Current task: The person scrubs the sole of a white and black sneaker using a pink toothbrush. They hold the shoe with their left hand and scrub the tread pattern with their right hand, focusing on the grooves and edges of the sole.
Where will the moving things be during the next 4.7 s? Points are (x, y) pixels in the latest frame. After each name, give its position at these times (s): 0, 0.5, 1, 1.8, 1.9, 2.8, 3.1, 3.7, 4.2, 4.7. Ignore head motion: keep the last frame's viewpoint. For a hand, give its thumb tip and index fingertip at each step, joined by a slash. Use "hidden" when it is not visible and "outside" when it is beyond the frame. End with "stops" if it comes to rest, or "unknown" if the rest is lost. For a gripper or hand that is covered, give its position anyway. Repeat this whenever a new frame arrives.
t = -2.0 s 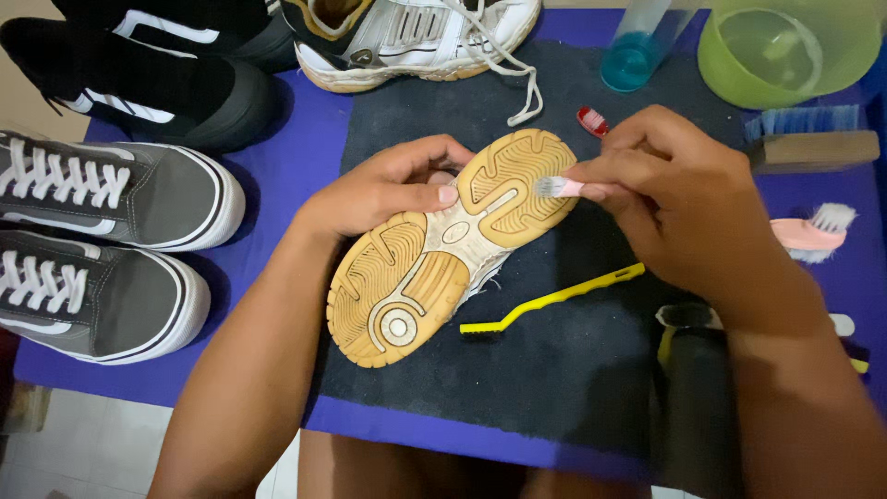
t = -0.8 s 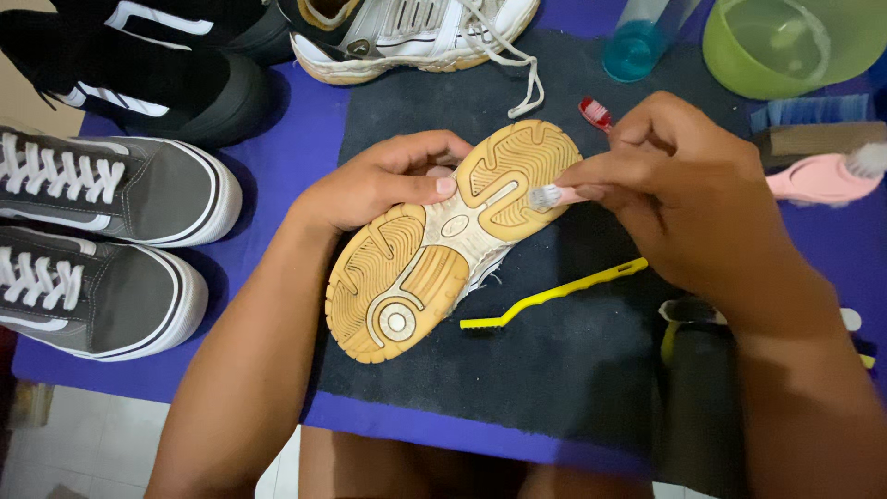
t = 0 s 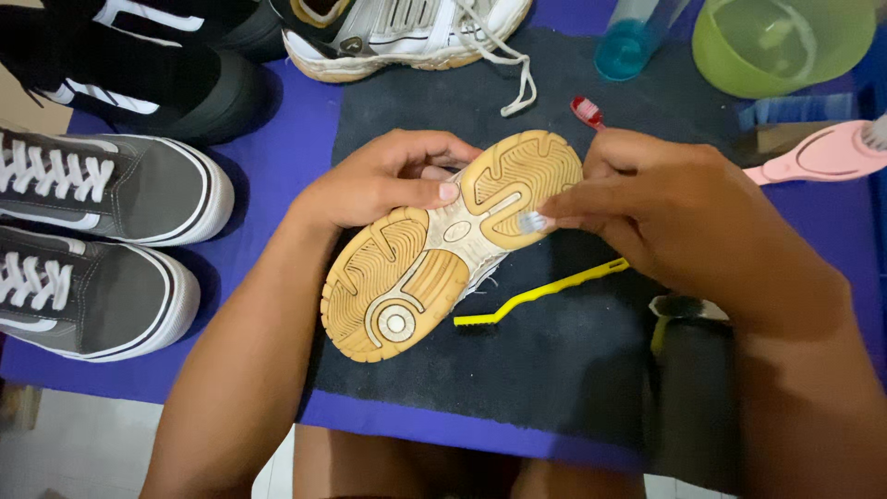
white and black sneaker with tan sole: (446, 244) (446, 242) (446, 245) (449, 251) (450, 251) (452, 258) (481, 186) (494, 189) stops
long pink double-ended brush: (714, 187) (753, 189) (662, 233) (634, 242) (634, 239) (633, 243) (636, 236) (613, 242) (589, 225) (575, 233)
left hand: (455, 196)/(489, 169) (454, 191)/(483, 174) (457, 198)/(485, 168) (475, 206)/(486, 173) (483, 223)/(491, 170) (496, 220)/(484, 210) (471, 162)/(480, 106) (489, 184)/(500, 139) (465, 156)/(488, 134) (469, 156)/(484, 137)
right hand: (568, 208)/(543, 211) (600, 184)/(587, 176) (559, 209)/(539, 174) (571, 171)/(553, 151) (563, 167)/(547, 150) (580, 173)/(549, 164) (623, 160)/(605, 153) (568, 163)/(573, 156) (534, 115)/(550, 124) (530, 140)/(532, 143)

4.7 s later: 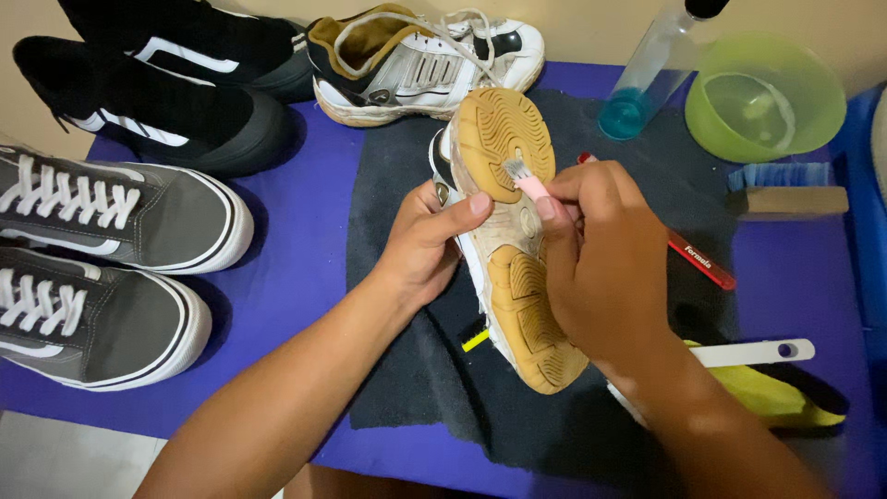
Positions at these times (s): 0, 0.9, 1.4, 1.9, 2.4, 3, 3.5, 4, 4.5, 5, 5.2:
right hand: (550, 198)/(549, 199) (543, 194)/(548, 197) (544, 185)/(550, 197) (544, 188)/(548, 199) (543, 189)/(547, 200) (540, 185)/(550, 196) (538, 184)/(546, 194) (534, 183)/(545, 198) (533, 186)/(540, 205) (542, 192)/(546, 202) (536, 187)/(546, 204)

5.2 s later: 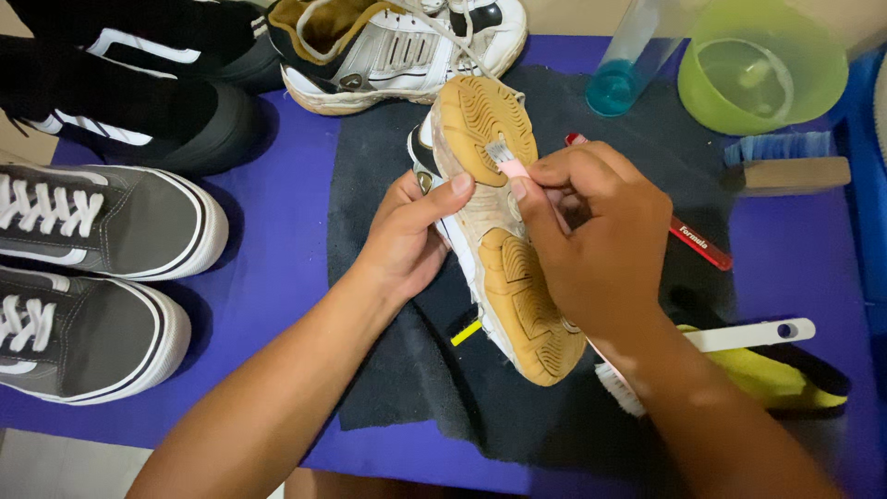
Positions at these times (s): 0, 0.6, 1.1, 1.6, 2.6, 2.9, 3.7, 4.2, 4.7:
left hand: (469, 186)/(488, 169) (473, 186)/(489, 171) (473, 187)/(491, 168) (468, 182)/(482, 157) (467, 184)/(485, 163) (467, 183)/(485, 163) (466, 182)/(487, 159) (466, 177)/(483, 157) (463, 173)/(478, 150)
right hand: (517, 173)/(529, 190) (515, 167)/(527, 189) (517, 169)/(521, 184) (513, 173)/(515, 189) (516, 179)/(526, 195) (517, 183)/(519, 191) (535, 198)/(511, 166) (522, 193)/(506, 168) (517, 191)/(504, 180)

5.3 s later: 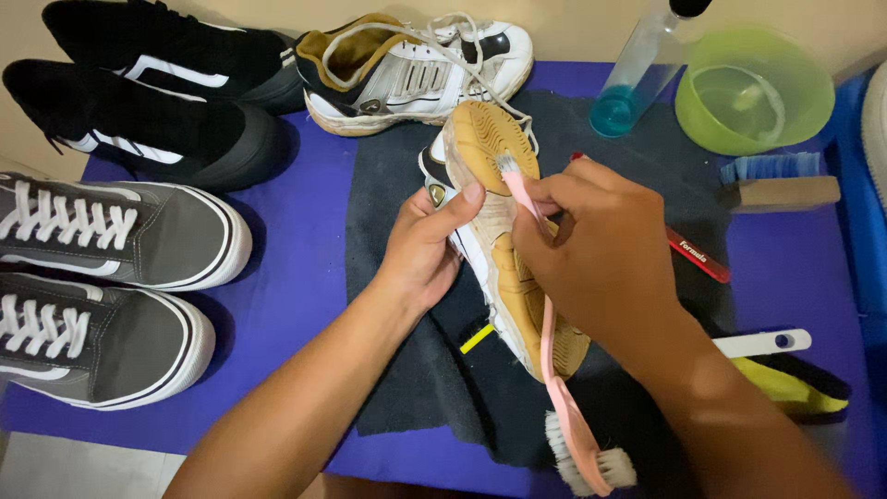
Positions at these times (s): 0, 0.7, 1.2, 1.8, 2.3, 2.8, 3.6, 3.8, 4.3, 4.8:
long pink double-ended brush: (550, 305) (547, 321) (557, 332) (562, 338) (568, 334) (566, 333) (535, 335) (518, 336) (472, 330) (463, 336)
left hand: (479, 194)/(490, 168) (490, 203)/(493, 180) (507, 214)/(495, 191) (488, 224)/(483, 192) (496, 227)/(486, 199) (497, 228)/(486, 201) (496, 226)/(484, 197) (494, 225)/(491, 194) (500, 239)/(494, 178) (512, 240)/(503, 177)
right hand: (529, 209)/(527, 215) (526, 200)/(535, 227) (536, 210)/(543, 232) (535, 226)/(534, 215) (544, 231)/(544, 223) (543, 232)/(542, 224) (547, 216)/(547, 214) (535, 209)/(554, 194) (532, 221)/(505, 134) (521, 230)/(489, 142)

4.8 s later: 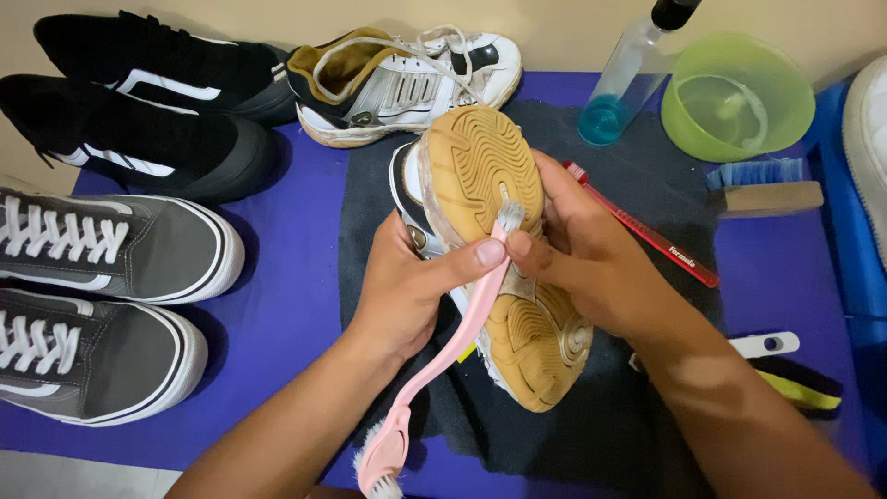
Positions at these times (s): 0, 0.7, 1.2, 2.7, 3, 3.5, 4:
white and black sneaker with tan sole: (496, 258) (499, 256) (504, 256) (518, 274) (514, 279) (515, 287) (515, 295)
long pink double-ended brush: (453, 347) (439, 339) (448, 323) (736, 189) (693, 172) (713, 243) (704, 254)
left hand: (501, 251)/(491, 188) (482, 241)/(480, 194) (471, 214)/(487, 188) (503, 258)/(500, 205) (487, 264)/(500, 211) (481, 275)/(505, 211) (479, 282)/(512, 226)
right hand: (508, 242)/(477, 154) (499, 237)/(501, 133) (520, 241)/(494, 225) (561, 226)/(538, 235) (597, 212)/(589, 266) (620, 213)/(595, 193) (599, 259)/(600, 238)

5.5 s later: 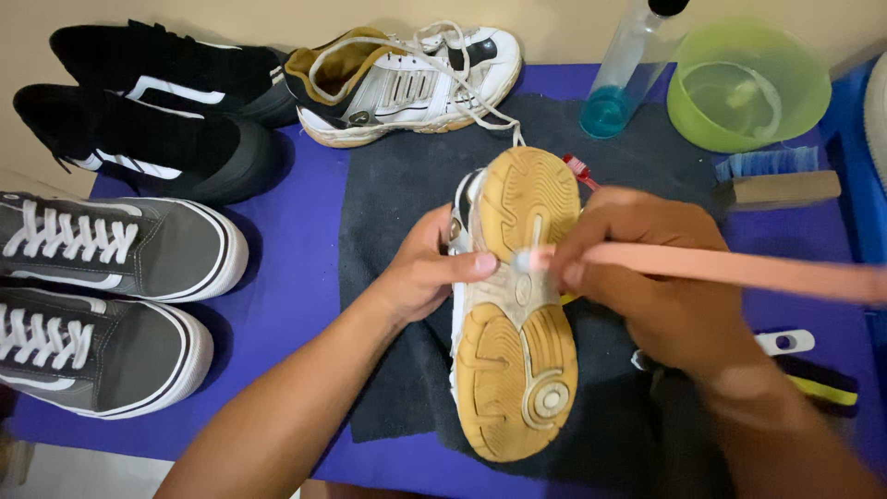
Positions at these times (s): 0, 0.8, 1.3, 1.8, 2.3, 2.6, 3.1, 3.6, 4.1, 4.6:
white and black sneaker with tan sole: (513, 295) (514, 305) (515, 308) (516, 307) (519, 313) (522, 323) (519, 326) (517, 322) (523, 317) (523, 317)
long pink double-ended brush: (721, 266) (742, 265) (728, 251) (730, 218) (679, 167) (719, 178) (681, 174) (658, 167) (662, 149) (676, 148)
left hand: (491, 267)/(514, 231) (483, 283)/(519, 238) (484, 286)/(520, 242) (485, 283)/(518, 240) (502, 300)/(516, 245) (512, 328)/(523, 260) (520, 343)/(516, 283) (519, 324)/(512, 287) (518, 307)/(520, 268) (512, 296)/(515, 260)
right hand: (565, 267)/(560, 276) (617, 273)/(607, 271) (613, 215)/(585, 218) (615, 254)/(596, 228) (599, 262)/(591, 254) (615, 295)/(641, 311) (623, 284)/(606, 273) (587, 258)/(596, 266) (582, 242)/(592, 257) (596, 210)/(607, 241)

